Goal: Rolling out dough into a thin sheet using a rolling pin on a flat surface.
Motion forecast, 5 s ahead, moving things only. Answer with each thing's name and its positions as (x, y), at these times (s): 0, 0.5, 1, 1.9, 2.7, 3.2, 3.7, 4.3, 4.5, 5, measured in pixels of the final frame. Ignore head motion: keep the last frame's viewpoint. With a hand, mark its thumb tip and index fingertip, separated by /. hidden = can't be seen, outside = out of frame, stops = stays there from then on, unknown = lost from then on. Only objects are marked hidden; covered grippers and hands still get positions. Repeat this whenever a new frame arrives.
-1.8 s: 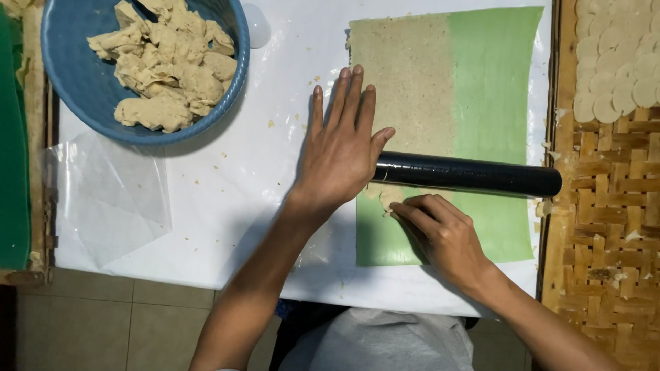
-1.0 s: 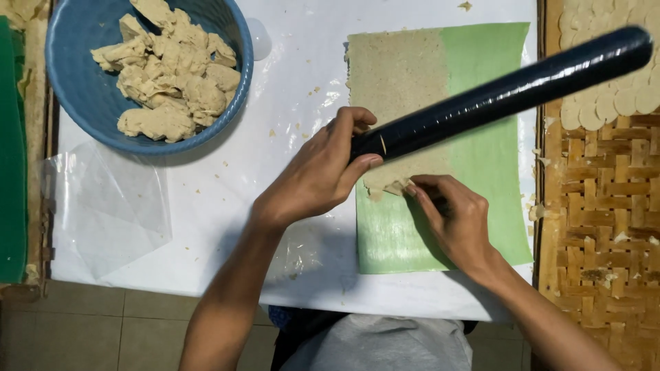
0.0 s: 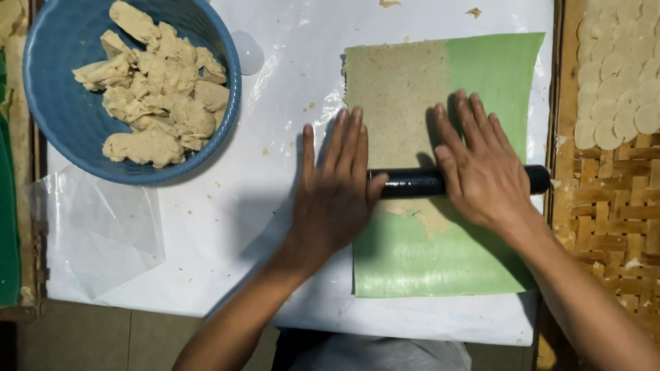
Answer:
black rolling pin: (425, 182) (427, 194) (429, 241) (425, 215) (440, 172) (446, 162) (441, 167) (440, 171) stops
small lump of dough: hidden hidden hidden hidden hidden (295, 81) (452, 119) (496, 106) (488, 104) (505, 138)
left hand: (388, 174)/(359, 127) (381, 199)/(363, 155) (389, 306)/(366, 260) (386, 237)/(359, 186) (368, 144)/(342, 91) (390, 140)/(366, 106) (385, 134)/(361, 88) (387, 140)/(365, 96) (387, 141)/(365, 97) (391, 136)/(365, 91)
right hand: (438, 148)/(441, 103) (445, 182)/(463, 134) (445, 286)/(453, 247) (443, 224)/(445, 175) (216, 27)/(224, 13) (329, 60)/(320, 31) (444, 105)/(452, 89) (487, 101)/(494, 85) (490, 90)/(497, 84) (532, 97)/(548, 78)

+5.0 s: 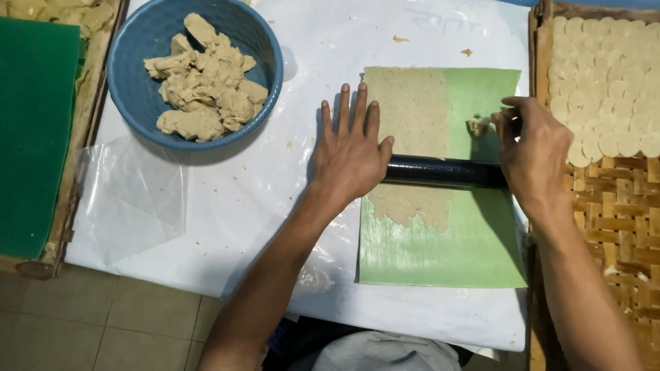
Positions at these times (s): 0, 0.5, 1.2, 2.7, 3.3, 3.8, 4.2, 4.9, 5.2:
black rolling pin: (425, 171) (431, 174) (429, 185) (416, 162) (410, 193) (402, 204) (401, 190) (397, 174) (405, 197)
left hand: (390, 139)/(370, 105) (392, 142)/(372, 107) (375, 198)/(378, 169) (356, 185)/(355, 154) (359, 211)/(357, 185) (356, 218)/(355, 186) (363, 192)/(345, 154) (357, 146)/(339, 107) (361, 204)/(346, 168)
right hand: (499, 115)/(509, 100) (385, 218)/(377, 200) (392, 238)/(374, 224) (390, 212)/(387, 211) (433, 211)/(428, 196) (401, 214)/(404, 182) (404, 185)/(409, 148) (408, 142)/(421, 106) (409, 207)/(425, 164)

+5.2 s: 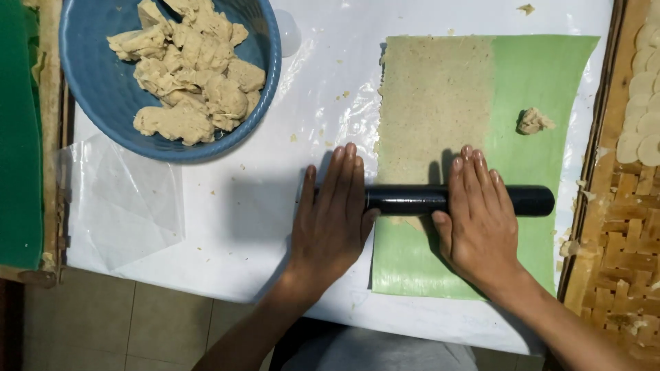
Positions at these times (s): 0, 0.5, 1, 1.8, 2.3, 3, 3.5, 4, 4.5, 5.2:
black rolling pin: (430, 200) (424, 169) (424, 207) (423, 256) (427, 259) (431, 269) (434, 270) (436, 255) (437, 202) (438, 198)
small lump of dough: (533, 122) (533, 122) (533, 122) (533, 122) (533, 122) (525, 134) (526, 145) stops
left hand: (377, 206)/(360, 160) (373, 133)/(355, 81) (392, 155)/(366, 100) (383, 273)/(364, 230) (368, 268)/(376, 236) (373, 273)/(379, 247) (379, 277)/(382, 250) (376, 260)/(386, 231) (407, 193)/(379, 141) (408, 192)/(380, 138)
right hand: (434, 209)/(459, 158) (438, 134)/(456, 83) (466, 146)/(492, 98) (453, 270)/(468, 229) (525, 159)/(535, 143) (539, 138)/(537, 120) (401, 227)/(399, 215) (437, 220)/(436, 203) (436, 157)/(452, 106) (437, 159)/(459, 106)

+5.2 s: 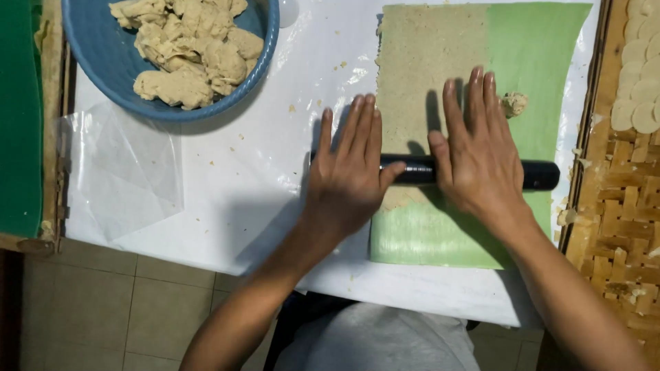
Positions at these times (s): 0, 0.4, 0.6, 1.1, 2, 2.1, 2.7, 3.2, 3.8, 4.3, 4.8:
black rolling pin: (434, 170) (440, 202) (444, 225) (438, 253) (458, 180) (449, 201) (441, 148) (442, 120) (451, 124) (448, 127) (447, 131)
small lump of dough: (514, 104) (514, 104) (514, 104) (514, 104) (514, 104) (514, 104) (514, 104) (507, 73) (546, 60) (542, 82) (542, 82)
left hand: (404, 165)/(375, 112) (408, 234)/(387, 178) (406, 278)/(392, 227) (374, 264)/(387, 236) (408, 166)/(388, 115) (402, 213)/(385, 169) (377, 159)/(383, 122) (383, 130)/(390, 93) (383, 132)/(390, 95) (383, 135)/(390, 100) (383, 137)/(392, 104)
right hand: (432, 132)/(452, 80) (436, 194)/(458, 146) (434, 245)/(457, 199) (440, 284)/(461, 242) (461, 145)/(481, 88) (433, 210)/(459, 152) (463, 200)/(493, 131) (500, 74)/(512, 65) (565, 56)/(559, 44) (575, 42)/(602, 35) (417, 189)/(422, 183)

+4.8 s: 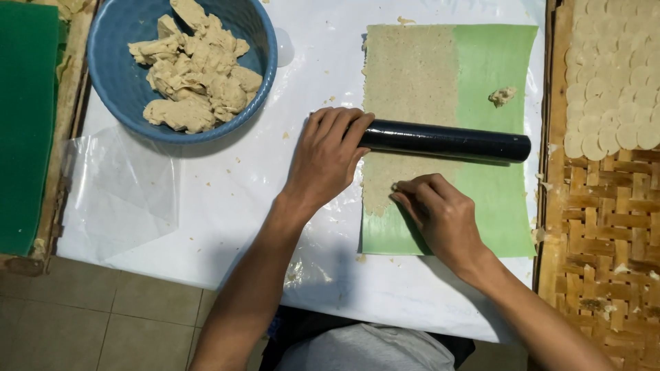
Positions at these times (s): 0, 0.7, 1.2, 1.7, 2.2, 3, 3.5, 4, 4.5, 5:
black rolling pin: (421, 139) (424, 146) (427, 185) (427, 186) (428, 189) (426, 182) (423, 200) (424, 238) (424, 256) (425, 201)
left hand: (366, 146)/(372, 115) (372, 160)/(373, 130) (380, 201)/(385, 169) (385, 199)/(371, 157) (388, 205)/(368, 159) (387, 189)/(366, 150) (376, 180)/(358, 134) (370, 252)/(361, 215) (372, 278)/(363, 241) (388, 178)/(367, 141)
right hand: (397, 193)/(402, 188) (403, 226)/(388, 199) (420, 166)/(425, 131) (419, 173)/(428, 130) (417, 182)/(431, 136) (421, 167)/(446, 124) (430, 173)/(450, 132) (428, 256)/(446, 222) (438, 278)/(442, 245) (435, 168)/(439, 134)

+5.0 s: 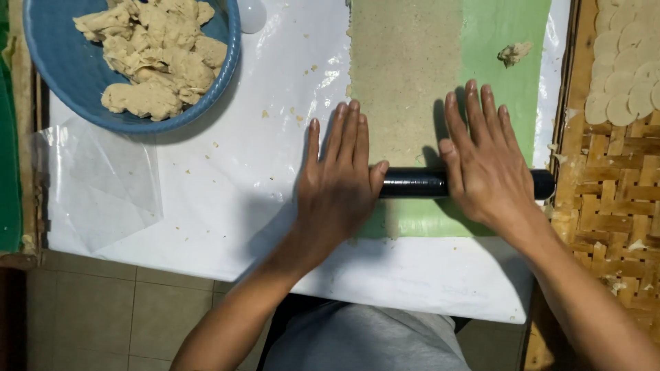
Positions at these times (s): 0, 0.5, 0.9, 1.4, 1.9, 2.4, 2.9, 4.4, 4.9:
black rolling pin: (430, 182) (435, 230) (437, 211) (432, 92) (428, 93) (436, 164) (427, 156) (436, 120) (438, 113)
small lump of dough: (514, 54) (514, 54) (514, 54) (514, 54) (514, 54) (514, 54) (514, 54) (514, 54) (548, 21)
left hand: (387, 158)/(361, 113) (376, 260)/(368, 222) (366, 227)/(370, 200) (361, 116)/(354, 85) (357, 119)/(349, 100) (370, 182)/(367, 144) (381, 155)/(360, 109) (398, 73)/(368, 5) (399, 71)/(372, 2)
right hand: (444, 141)/(450, 97) (430, 247)/(453, 203) (443, 227)/(462, 189) (400, 217)/(399, 208) (397, 182)/(398, 181) (448, 186)/(444, 173) (430, 111)/(441, 63) (552, 31)/outside (546, 23)/(560, 24)

